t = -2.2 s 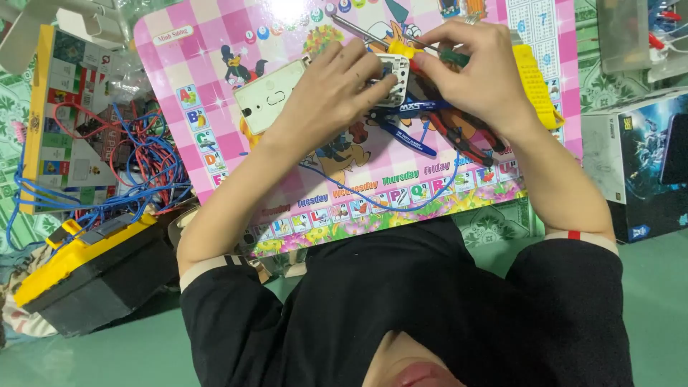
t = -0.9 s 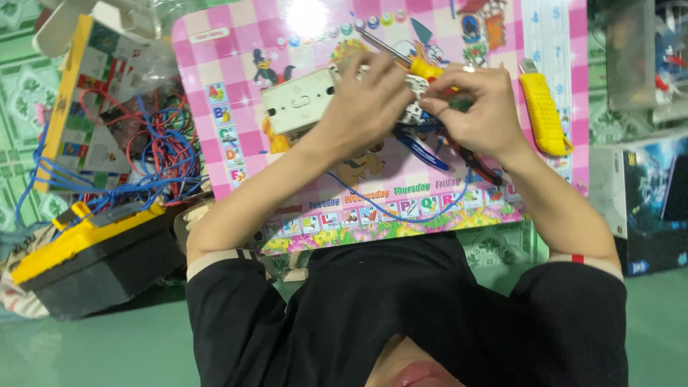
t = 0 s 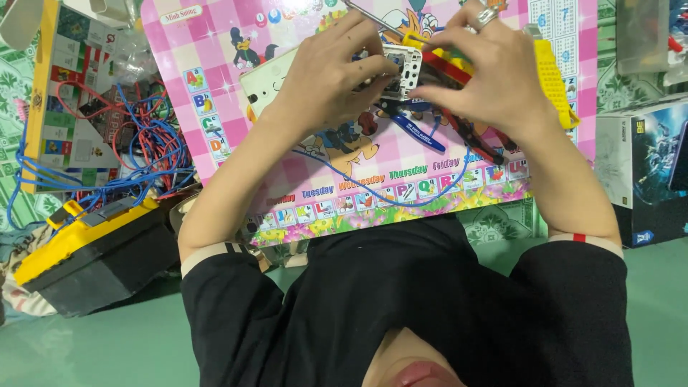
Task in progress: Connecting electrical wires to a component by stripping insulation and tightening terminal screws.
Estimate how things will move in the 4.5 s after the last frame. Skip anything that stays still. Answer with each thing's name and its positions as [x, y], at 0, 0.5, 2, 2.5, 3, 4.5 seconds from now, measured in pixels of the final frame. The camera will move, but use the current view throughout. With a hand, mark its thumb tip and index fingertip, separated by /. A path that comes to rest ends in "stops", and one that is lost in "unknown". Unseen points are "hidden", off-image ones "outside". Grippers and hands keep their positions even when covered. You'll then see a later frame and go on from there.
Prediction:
white electrical socket module: [391, 72] [395, 71] [389, 62] [375, 56] [364, 51] [364, 51]
green-handled screwdriver: [447, 58] [447, 73] [465, 82] hidden hidden [460, 101]
short blue wire: hidden hidden [369, 51] hidden hidden [380, 38]
left hand: [390, 62]/[386, 67] [384, 61]/[387, 59] [396, 80]/[381, 45] unknown
right hand: [407, 94]/[431, 41] [440, 76]/[433, 61] [442, 74]/[449, 68] unknown

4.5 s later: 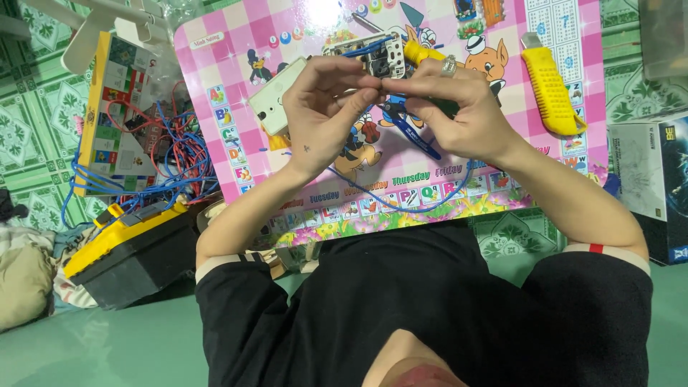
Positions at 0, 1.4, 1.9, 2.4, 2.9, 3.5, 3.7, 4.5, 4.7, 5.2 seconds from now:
white electrical socket module: [365, 58] [365, 58] [365, 58] [363, 62] [371, 64] [376, 71] stops
short blue wire: [365, 48] [365, 48] [365, 48] [368, 46] [369, 53] [370, 61] [369, 63] [371, 63] [371, 63] [367, 58]
left hand: [374, 93]/[359, 68] [371, 95]/[348, 94] [371, 98]/[345, 77] [380, 80]/[357, 46] [374, 90]/[368, 39] [362, 90]/[367, 45] [361, 95]/[366, 46] [367, 93]/[365, 44] [366, 94]/[366, 45] [371, 90]/[362, 45]
right hand: [407, 105]/[388, 83] [405, 103]/[385, 91] [402, 103]/[380, 90] [422, 78]/[399, 63] [436, 66]/[396, 59] [426, 59]/[393, 65] [420, 59]/[395, 67] [418, 50]/[424, 64] [420, 46]/[428, 65] [421, 52]/[423, 56]

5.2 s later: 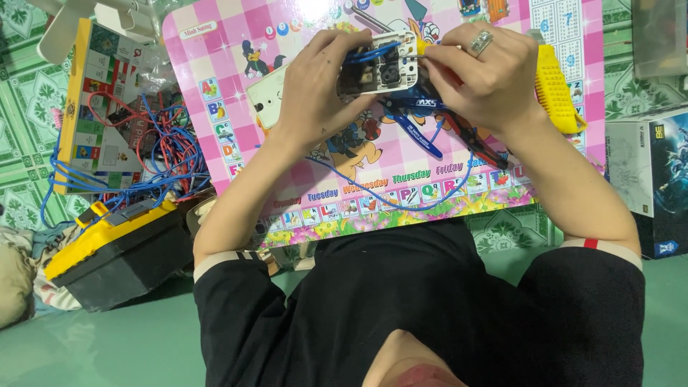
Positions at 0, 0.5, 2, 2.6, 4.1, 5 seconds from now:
short blue wire: [372, 54] [373, 55] [387, 53] [389, 53] stops
left hand: [374, 87]/[367, 40] [382, 86]/[373, 43] [376, 89]/[381, 46] stops

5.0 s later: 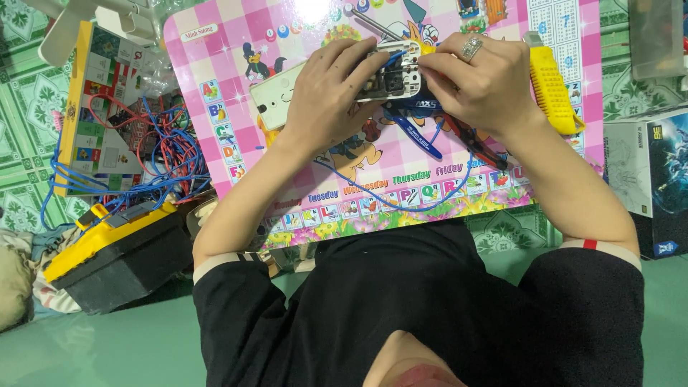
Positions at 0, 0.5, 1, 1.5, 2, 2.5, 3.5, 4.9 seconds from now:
white electrical socket module: [384, 71] [384, 70] [384, 70] [384, 70] [386, 69] [385, 69] [380, 85] [391, 82]
short blue wire: [393, 58] [394, 57] [395, 58] [396, 59] [397, 61] [396, 64] [373, 70] [399, 69]
left hand: [381, 97]/[384, 54] [376, 99]/[385, 56] [378, 98]/[385, 55] [379, 97]/[386, 57] [375, 89]/[386, 57] [372, 87]/[385, 56] [384, 104]/[369, 67] [389, 60]/[392, 58]
right hand: [422, 59]/[422, 61] [428, 52]/[424, 63] [425, 47]/[425, 60] [428, 48]/[428, 63] [418, 57]/[424, 64] [416, 59]/[425, 64] [400, 112]/[413, 37] [402, 70]/[408, 67]

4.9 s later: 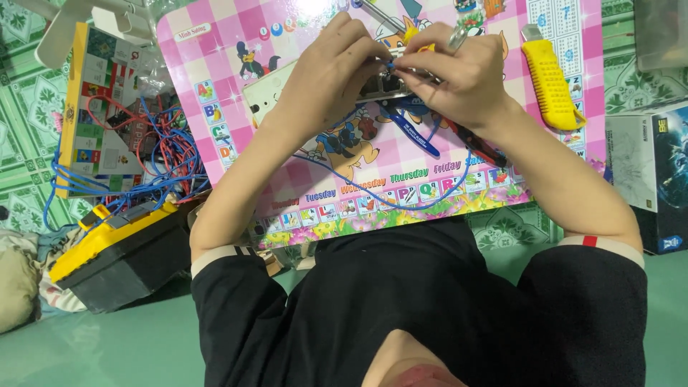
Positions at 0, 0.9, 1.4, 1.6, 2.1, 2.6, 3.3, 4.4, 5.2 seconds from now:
short blue wire: [389, 66] hidden hidden hidden hidden [382, 74] [371, 74] [382, 71] [374, 70]
left hand: [379, 57]/[381, 55] [378, 59]/[379, 62] [371, 59]/[383, 67] [371, 60]/[381, 67] [375, 63]/[373, 69] [374, 82]/[369, 85] [376, 93]/[368, 100] [376, 85]/[384, 85] [378, 65]/[377, 45]
right hand: [393, 67]/[399, 63] [416, 44]/[419, 47] [412, 53]/[417, 52] [409, 55]/[417, 53] [400, 101]/[398, 37] [394, 97]/[409, 41] [391, 90]/[401, 42] stops

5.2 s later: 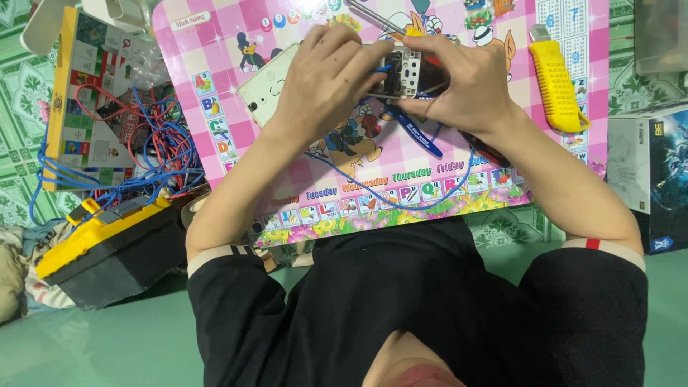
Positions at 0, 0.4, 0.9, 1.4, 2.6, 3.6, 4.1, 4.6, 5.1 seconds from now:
left hand: [386, 65]/[386, 44] [386, 73]/[393, 41] [382, 68]/[380, 63] [371, 93]/[391, 53] [375, 89]/[389, 54] [385, 85]/[391, 54] stops
right hand: [397, 90]/[407, 41] [389, 92]/[408, 43] [394, 88]/[408, 40] [386, 95]/[405, 38] [420, 59]/[421, 64] [428, 49]/[424, 67] [424, 48]/[431, 71] [422, 49]/[434, 73] [440, 48]/[437, 75]

